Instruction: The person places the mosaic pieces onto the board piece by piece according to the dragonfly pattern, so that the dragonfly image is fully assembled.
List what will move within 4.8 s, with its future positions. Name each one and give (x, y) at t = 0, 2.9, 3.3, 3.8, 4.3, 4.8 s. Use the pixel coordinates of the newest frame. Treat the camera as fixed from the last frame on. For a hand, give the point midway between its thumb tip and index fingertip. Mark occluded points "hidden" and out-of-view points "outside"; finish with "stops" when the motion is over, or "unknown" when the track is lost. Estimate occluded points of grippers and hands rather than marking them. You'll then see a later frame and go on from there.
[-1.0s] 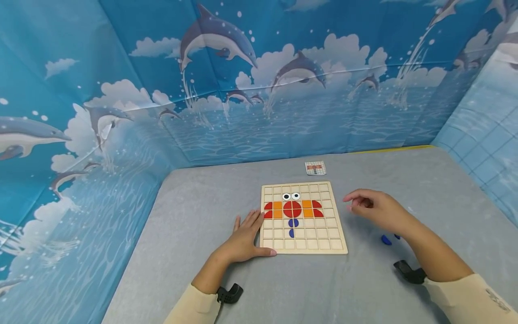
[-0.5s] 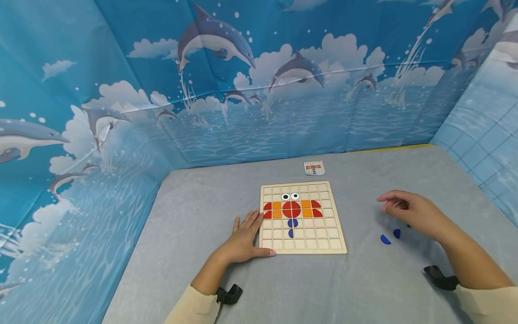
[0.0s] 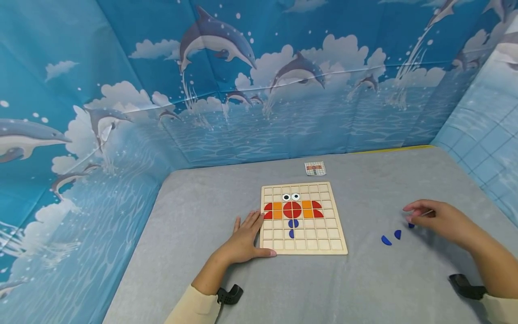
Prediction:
blue semicircle mosaic piece: (411, 225) (311, 228) (301, 233) (298, 234) stops
right hand: (412, 214) (321, 225) (310, 229) (307, 231) stops

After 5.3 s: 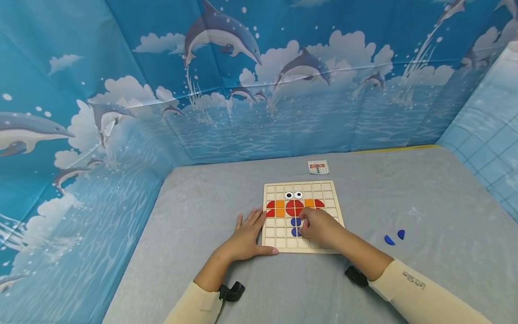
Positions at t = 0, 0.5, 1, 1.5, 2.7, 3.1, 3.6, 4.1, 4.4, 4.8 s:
blue semicircle mosaic piece: (389, 240) (389, 240) (389, 240) (389, 240) (389, 241) (390, 242) (372, 230) (339, 229) (324, 229) (305, 232)
right hand: (308, 225) (306, 224) (322, 207) (359, 208) (396, 241) (396, 242) (379, 230) (347, 230) (334, 230) (315, 232)

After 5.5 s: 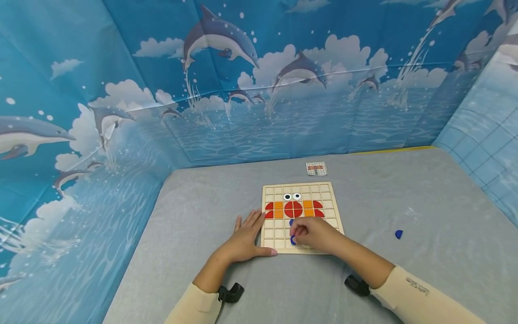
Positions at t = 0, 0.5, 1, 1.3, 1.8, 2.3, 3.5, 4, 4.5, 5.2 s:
blue semicircle mosaic piece: (398, 234) (398, 234) (398, 234) (398, 234) (398, 234) (398, 234) (398, 233) (399, 233) (402, 236) (367, 229)
right hand: (301, 239) (302, 242) (301, 239) (308, 231) (334, 216) (369, 211) (406, 231) (404, 234) (409, 237) (372, 229)

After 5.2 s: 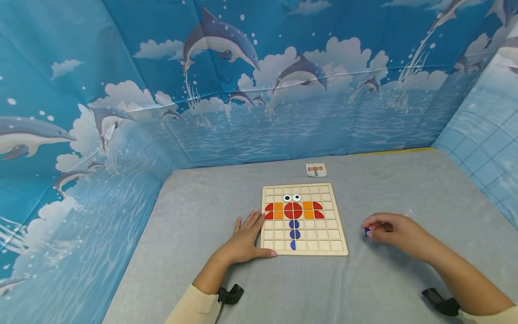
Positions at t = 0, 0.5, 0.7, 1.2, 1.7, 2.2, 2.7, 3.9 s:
blue semicircle mosaic piece: (367, 231) (330, 228) (319, 228) (304, 236) (302, 242) (300, 245) stops
right hand: (372, 231) (336, 228) (326, 227) (312, 233) (309, 241) stops

